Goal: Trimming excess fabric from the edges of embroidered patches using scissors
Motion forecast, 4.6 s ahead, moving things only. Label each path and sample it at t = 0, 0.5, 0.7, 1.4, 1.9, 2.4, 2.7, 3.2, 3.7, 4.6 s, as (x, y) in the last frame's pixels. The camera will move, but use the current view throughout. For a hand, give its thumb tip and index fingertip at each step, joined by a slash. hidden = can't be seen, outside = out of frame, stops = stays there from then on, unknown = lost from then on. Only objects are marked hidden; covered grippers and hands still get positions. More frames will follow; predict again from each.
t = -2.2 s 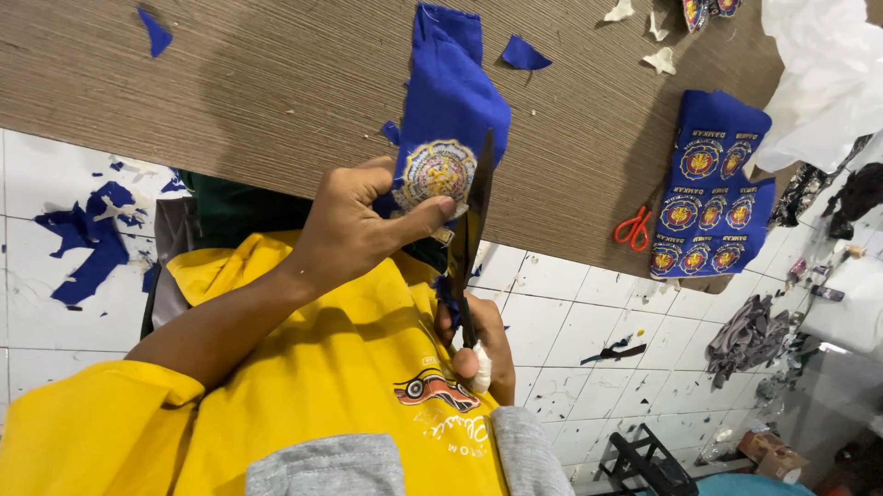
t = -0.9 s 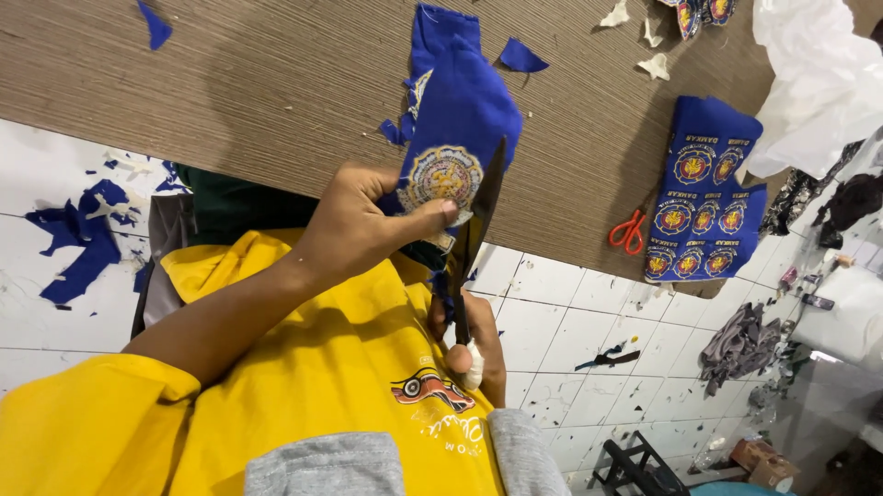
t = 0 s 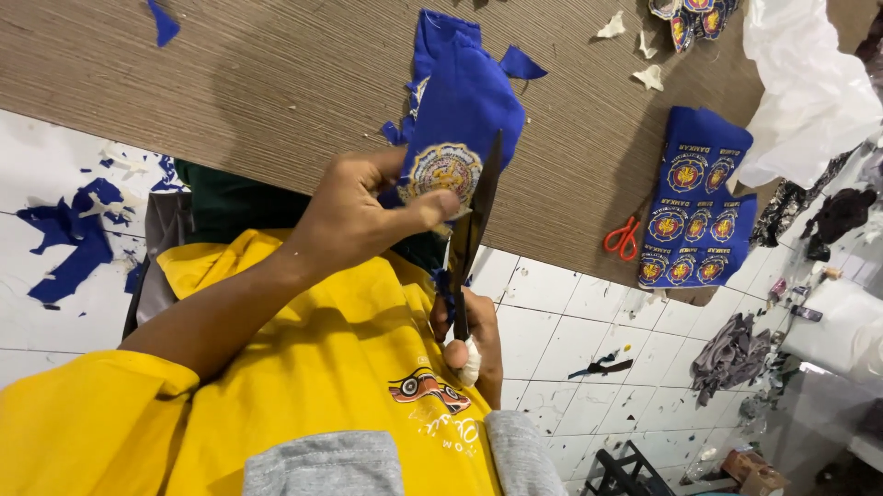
embroidered patch on blue fabric: (447, 167) (452, 176) (451, 180) (448, 180) (449, 177) (449, 196) (445, 196) (434, 197) (422, 173) (429, 187)
left hand: (453, 202)/(450, 188) (458, 202)/(438, 198) (459, 205)/(421, 210) (459, 208)/(451, 198) (458, 206)/(447, 192) (467, 215)/(461, 204) (462, 213)/(458, 204) (461, 199)/(444, 198) (444, 187)/(432, 142) (454, 203)/(422, 70)
right hand: (465, 356)/(442, 326) (482, 369)/(448, 334) (488, 370)/(449, 338) (482, 367)/(451, 335) (480, 365)/(447, 330) (466, 356)/(437, 326) (465, 352)/(442, 325) (474, 365)/(442, 329) (485, 375)/(444, 340) (471, 370)/(438, 339)

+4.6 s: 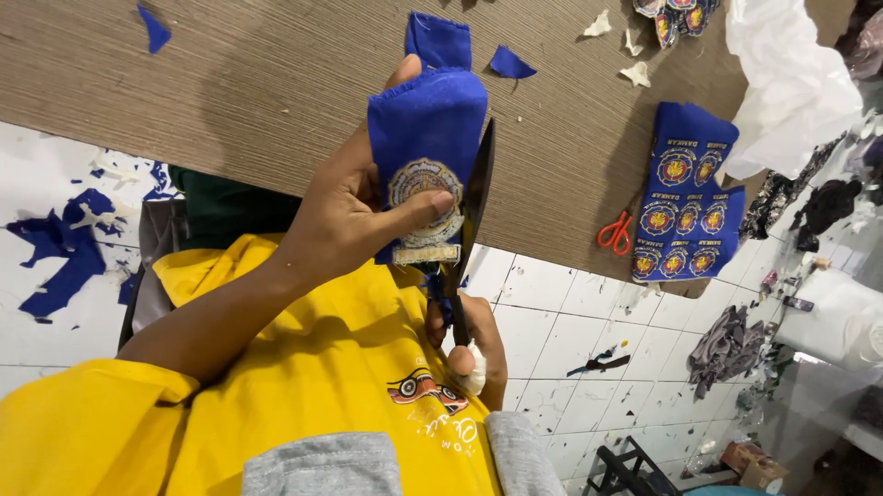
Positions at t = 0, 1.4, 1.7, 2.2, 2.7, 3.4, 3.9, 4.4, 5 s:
large black scissors: (458, 258) (458, 272) (459, 268) (458, 264) (456, 262) (448, 269) (455, 249) (444, 260) (440, 265)
embroidered patch on blue fabric: (425, 185) (418, 201) (418, 201) (416, 197) (422, 195) (423, 193) (395, 156) (372, 136) (381, 158)
left hand: (451, 200)/(415, 70) (447, 222)/(412, 65) (447, 227)/(409, 59) (446, 214)/(406, 58) (451, 211)/(399, 59) (447, 203)/(411, 96) (422, 160)/(408, 145) (404, 152)/(383, 110) (413, 185)/(399, 158)
right hand: (472, 363)/(438, 336) (467, 376)/(441, 344) (473, 376)/(444, 338) (471, 370)/(445, 334) (467, 369)/(437, 333) (449, 347)/(427, 318) (461, 353)/(429, 319) (471, 366)/(439, 333) (477, 366)/(438, 334)

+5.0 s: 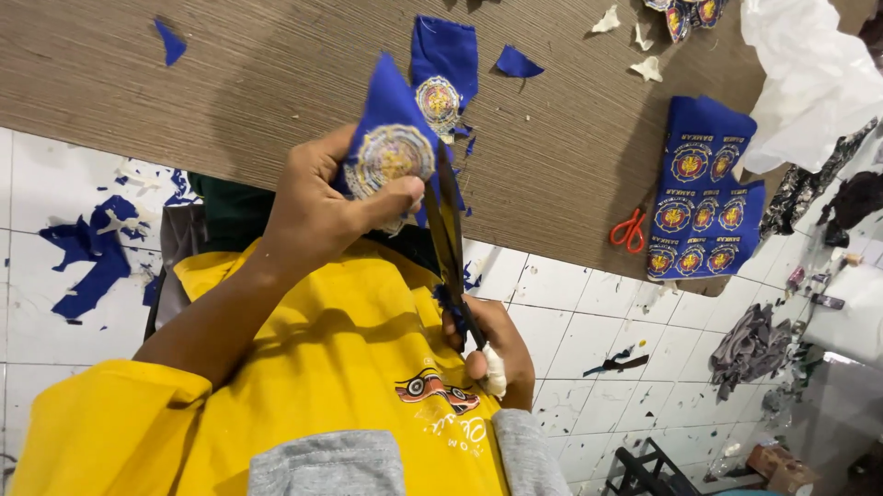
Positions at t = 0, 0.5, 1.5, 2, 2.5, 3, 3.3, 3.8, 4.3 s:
large black scissors: (450, 265) (452, 264) (452, 263) (452, 257) (439, 242) (448, 246) (450, 253) (442, 248) (444, 245)
embroidered patch on blue fabric: (389, 160) (402, 186) (407, 193) (407, 187) (406, 188) (417, 192) stops
left hand: (421, 186)/(407, 159) (418, 219)/(407, 215) (428, 234)/(418, 225) (426, 198)/(413, 190) (426, 197)/(413, 189) (433, 196)/(432, 178) stops
right hand: (486, 365)/(449, 333) (479, 382)/(454, 342) (483, 389)/(451, 344) (472, 380)/(449, 334) (469, 356)/(416, 314) (469, 358)/(426, 318) (463, 357)/(421, 316) (449, 320)/(423, 289) (452, 340)/(429, 302)

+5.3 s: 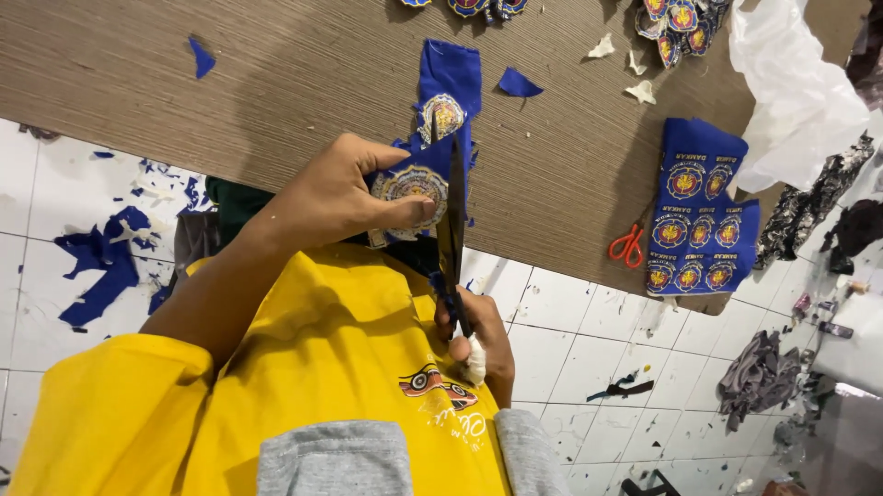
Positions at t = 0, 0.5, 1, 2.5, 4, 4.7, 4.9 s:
embroidered patch on blue fabric: (411, 197) (428, 204) (427, 203) (433, 217) (397, 147) (406, 165) (406, 165)
left hand: (431, 206)/(428, 202) (448, 199)/(448, 202) (449, 199)/(446, 205) (464, 222)/(458, 227) (415, 159)/(398, 136) (424, 183)/(410, 152) (427, 185)/(414, 155)
right hand: (457, 362)/(440, 325) (460, 356)/(431, 319) (472, 352)/(442, 322) (460, 356)/(440, 317) (472, 390)/(451, 350) (464, 335)/(445, 308) (463, 341)/(443, 314)

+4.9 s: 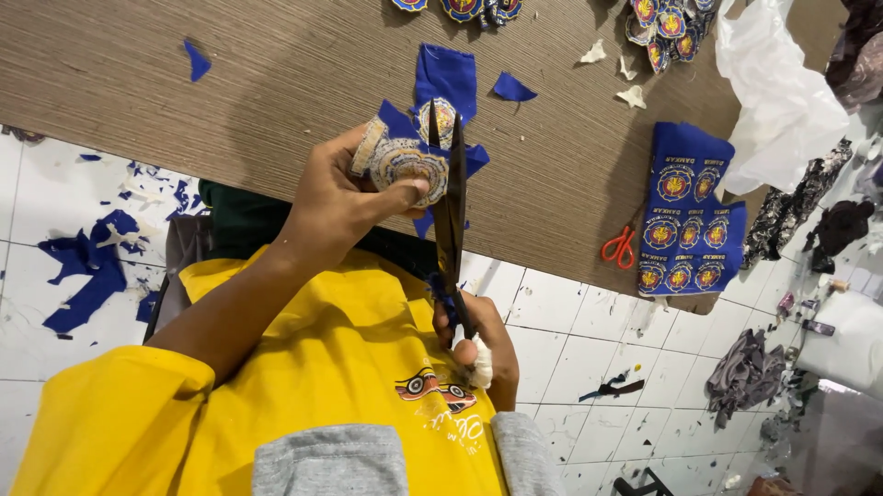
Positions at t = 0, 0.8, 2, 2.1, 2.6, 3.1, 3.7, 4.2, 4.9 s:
embroidered patch on blue fabric: (406, 168) (417, 183) (415, 170) (415, 169) (421, 176) (416, 173) (424, 187) stops
left hand: (426, 188)/(413, 158) (437, 194)/(423, 176) (436, 192)/(409, 152) (434, 192)/(413, 149) (441, 200)/(424, 163) (435, 197)/(426, 156) (446, 204)/(438, 170) stops
right hand: (462, 343)/(440, 316) (484, 357)/(442, 327) (480, 355)/(449, 324) (478, 356)/(451, 325) (487, 364)/(449, 331) (477, 358)/(454, 326) stops

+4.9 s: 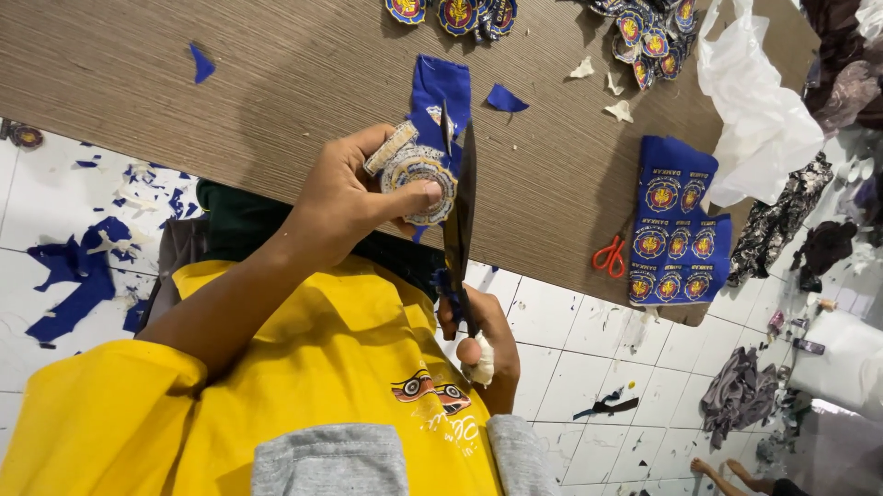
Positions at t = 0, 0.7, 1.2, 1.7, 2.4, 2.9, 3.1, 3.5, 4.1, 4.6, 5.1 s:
large black scissors: (457, 245) (454, 244) (455, 240) (455, 235) (453, 236) (463, 231) (469, 239) (436, 239) (420, 254) (429, 247) (425, 240)
embroidered patch on blue fabric: (417, 179) (413, 180) (412, 180) (417, 178) (423, 187) (421, 177) (409, 170) (381, 138) (366, 124) (393, 137) (393, 150)
left hand: (439, 192)/(431, 161) (437, 191)/(427, 163) (438, 192)/(426, 166) (440, 188)/(433, 167) (444, 190)/(439, 171) (438, 198)/(428, 167) (433, 188)/(419, 153) (408, 153)/(393, 134) (383, 131)/(375, 115) (408, 156)/(387, 109) (408, 165)/(388, 146)
right hand: (471, 349)/(448, 322) (477, 351)/(445, 321) (482, 351)/(445, 324) (461, 341)/(439, 312) (457, 339)/(434, 304) (447, 325)/(434, 299) (460, 340)/(433, 293) (436, 346)/(417, 307) (435, 354)/(419, 326) (448, 351)/(423, 325) (440, 349)/(413, 320)

